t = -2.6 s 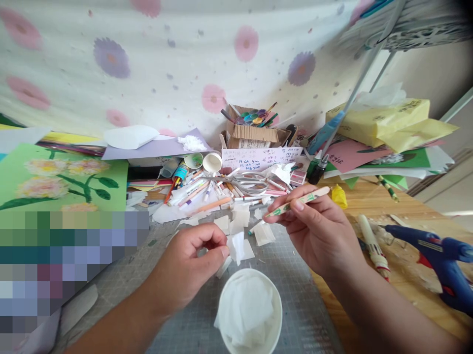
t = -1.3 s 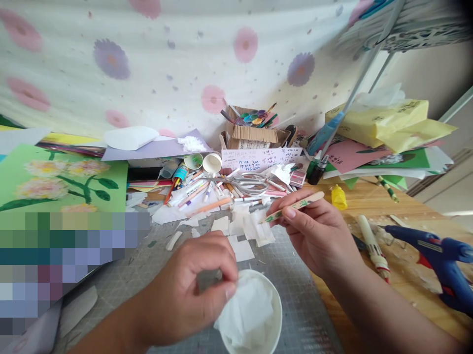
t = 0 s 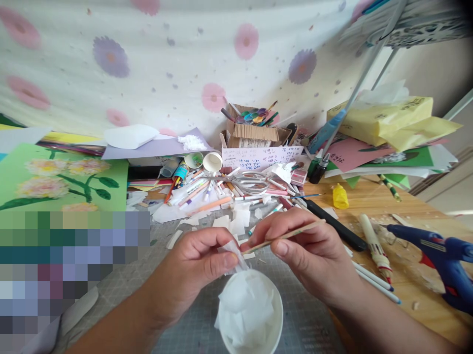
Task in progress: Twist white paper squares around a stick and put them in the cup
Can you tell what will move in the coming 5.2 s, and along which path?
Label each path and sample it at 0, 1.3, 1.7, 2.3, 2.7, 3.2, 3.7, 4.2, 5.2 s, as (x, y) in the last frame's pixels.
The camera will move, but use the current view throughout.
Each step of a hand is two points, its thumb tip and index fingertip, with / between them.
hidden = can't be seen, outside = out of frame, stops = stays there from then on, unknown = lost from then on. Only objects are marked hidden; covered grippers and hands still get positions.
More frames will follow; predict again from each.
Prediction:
wooden craft stick with green print: (284, 237) (275, 240) (277, 238) (275, 242) (277, 239) (290, 215) (310, 210) (276, 252) (284, 225)
layered white paper square: (236, 253) (238, 252) (235, 244) (233, 240) (235, 243) (238, 247) (238, 248) (237, 242) (236, 243)
thin white paper square: hidden hidden hidden hidden hidden (248, 240) (270, 240) (252, 273) (252, 273)
left hand: (241, 254)/(236, 269) (244, 251)/(231, 256) (225, 236)/(220, 247) (229, 247)/(227, 259) (232, 246)/(227, 258) (230, 252)/(224, 264) (227, 251)/(224, 261) (226, 249)/(229, 264) (229, 247)/(231, 261)
right hand: (272, 248)/(270, 243) (264, 249)/(264, 249) (261, 245)/(262, 245) (255, 249)/(257, 253) (258, 247)/(261, 249) (280, 217)/(280, 216) (307, 212)/(308, 215) (260, 261)/(260, 266) (272, 230)/(272, 228)

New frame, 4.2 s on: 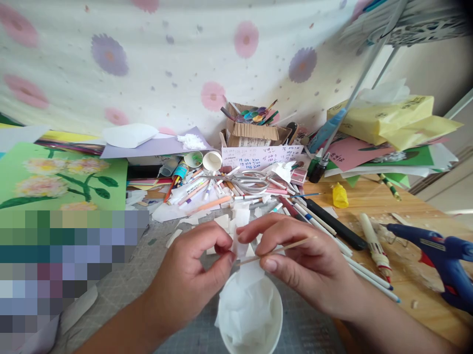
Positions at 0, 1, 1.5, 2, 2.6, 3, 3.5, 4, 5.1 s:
wooden craft stick with green print: (275, 251) (283, 224) (310, 193) (295, 242) (273, 264) (280, 251) (253, 240) (257, 228) (270, 219)
layered white paper square: (236, 241) (235, 242) (236, 244) (251, 284) (249, 290) hidden hidden hidden hidden
thin white paper square: hidden (243, 239) (266, 215) hidden hidden hidden hidden hidden hidden
left hand: (226, 248)/(228, 263) (228, 247)/(230, 260) (221, 248)/(220, 260) (236, 292)/(233, 293) (241, 291)/(253, 300) (225, 234)/(229, 247) (228, 231)/(227, 242) (225, 235)/(228, 242) (243, 243)/(242, 231)
right hand: (259, 260)/(259, 265) (272, 229)/(272, 227) (301, 195)/(305, 198) (281, 259)/(285, 263) (260, 283)/(269, 287) (267, 264)/(276, 270) (246, 251)/(249, 258) (245, 237)/(250, 243) (266, 221)/(264, 226)

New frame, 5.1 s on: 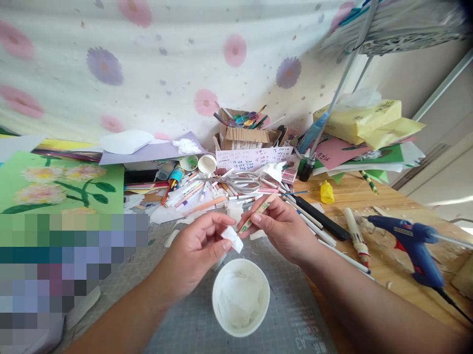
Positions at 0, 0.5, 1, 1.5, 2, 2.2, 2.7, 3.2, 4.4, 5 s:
wooden craft stick with green print: (256, 214) (253, 216) (255, 224) (245, 218) (265, 204) (283, 201) (266, 259) (257, 225) (253, 213) (242, 186)
small stack of white paper squares: (232, 238) (230, 239) (229, 241) (220, 236) (220, 232) (219, 234) (218, 229) (222, 232) (227, 234) (221, 225)
thin white paper square: hidden hidden hidden hidden (236, 224) (254, 226) (247, 280) (242, 293) (242, 293) hidden
left hand: (234, 237)/(234, 227) (233, 233)/(231, 232) (232, 231)/(222, 238) (225, 233)/(220, 219) (222, 229)/(219, 224) (222, 227)/(218, 225) (223, 226)/(218, 229) (225, 224)/(220, 228) (230, 227)/(226, 231) unknown
right hand: (252, 216)/(252, 221) (248, 218)/(247, 221) (250, 228)/(249, 230) (236, 220)/(239, 224) (260, 203)/(261, 207) (278, 206)/(277, 210) (265, 269)/(266, 271) (253, 238)/(253, 235) (242, 214)/(252, 217) (233, 187)/(237, 195)

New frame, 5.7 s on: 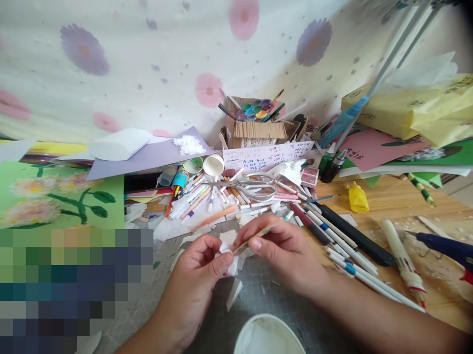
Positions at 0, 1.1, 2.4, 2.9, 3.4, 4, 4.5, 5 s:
wooden craft stick with green print: (252, 240) (232, 248) (229, 222) stops
small stack of white paper squares: (229, 256) (206, 226) (212, 248) (212, 246) (210, 243) (205, 254) (207, 252) (209, 252)
left hand: (235, 250)/(224, 255) (212, 223)/(204, 229) (222, 247)/(221, 240) (218, 244)/(213, 247) (216, 242)/(214, 242) (209, 241)/(204, 255) (209, 250)/(209, 256) (210, 252)/(210, 259)
right hand: (253, 238)/(252, 243) (225, 254)/(223, 267) (223, 223)/(224, 230) (225, 221)/(225, 228) (222, 224)/(220, 229) (226, 219)/(225, 227) (222, 226)/(224, 231) (222, 226)/(222, 230)

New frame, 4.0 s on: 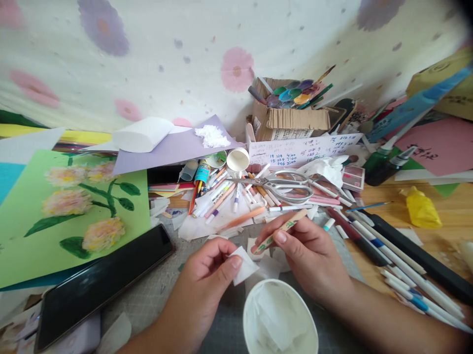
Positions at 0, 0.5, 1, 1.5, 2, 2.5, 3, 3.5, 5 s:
wooden craft stick with green print: (280, 232) (278, 239) (281, 237) (276, 247) (280, 248) (277, 249) (278, 240) (292, 224) (330, 342)
small stack of white paper squares: (242, 265) (248, 268) (251, 268) (247, 270) (246, 270) (243, 264) (248, 272) (247, 267) (253, 318)
left hand: (246, 252)/(239, 266) (246, 261)/(245, 266) (247, 263)/(246, 270) (247, 264)/(245, 270) (249, 262)/(249, 270) (233, 260)/(237, 246) (230, 269)/(250, 262) (225, 269)/(248, 279) (242, 294)/(254, 300)
right hand: (275, 232)/(270, 240) (273, 244)/(271, 247) (274, 244)/(270, 246) (269, 256)/(263, 260) (270, 257)/(263, 260) (267, 258)/(262, 262) (270, 246)/(266, 253) (286, 224)/(284, 227) (288, 341)/outside

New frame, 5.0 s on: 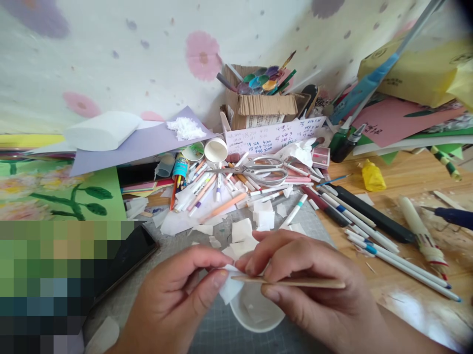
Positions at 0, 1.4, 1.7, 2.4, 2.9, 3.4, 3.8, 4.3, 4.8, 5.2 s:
wooden craft stick with green print: (288, 282) (306, 314) (305, 325) (336, 329) (324, 304) (357, 256) (322, 278) (318, 340) (319, 331) (317, 329)
small stack of white paper squares: (230, 283) (222, 263) (223, 264) (226, 305) (229, 306) (236, 282) (220, 270) (221, 307) (223, 311) (223, 315)
thin white paper square: hidden hidden hidden (239, 288) (242, 294) (284, 282) (257, 302) hidden hidden hidden
left hand: (223, 269)/(233, 271) (209, 256)/(214, 260) (211, 258)/(219, 264) (220, 306)/(230, 316) (221, 287)/(225, 322) (220, 288)/(229, 316) (203, 280)/(222, 272) (212, 283)/(226, 291) (222, 295)/(234, 297) (219, 300)/(237, 308)
right hand: (258, 292)/(262, 306) (284, 309)/(288, 337) (287, 310)/(286, 351) (280, 319)/(290, 343) (279, 300)/(280, 323) (306, 262)/(327, 271) (286, 281)/(293, 303) unknown

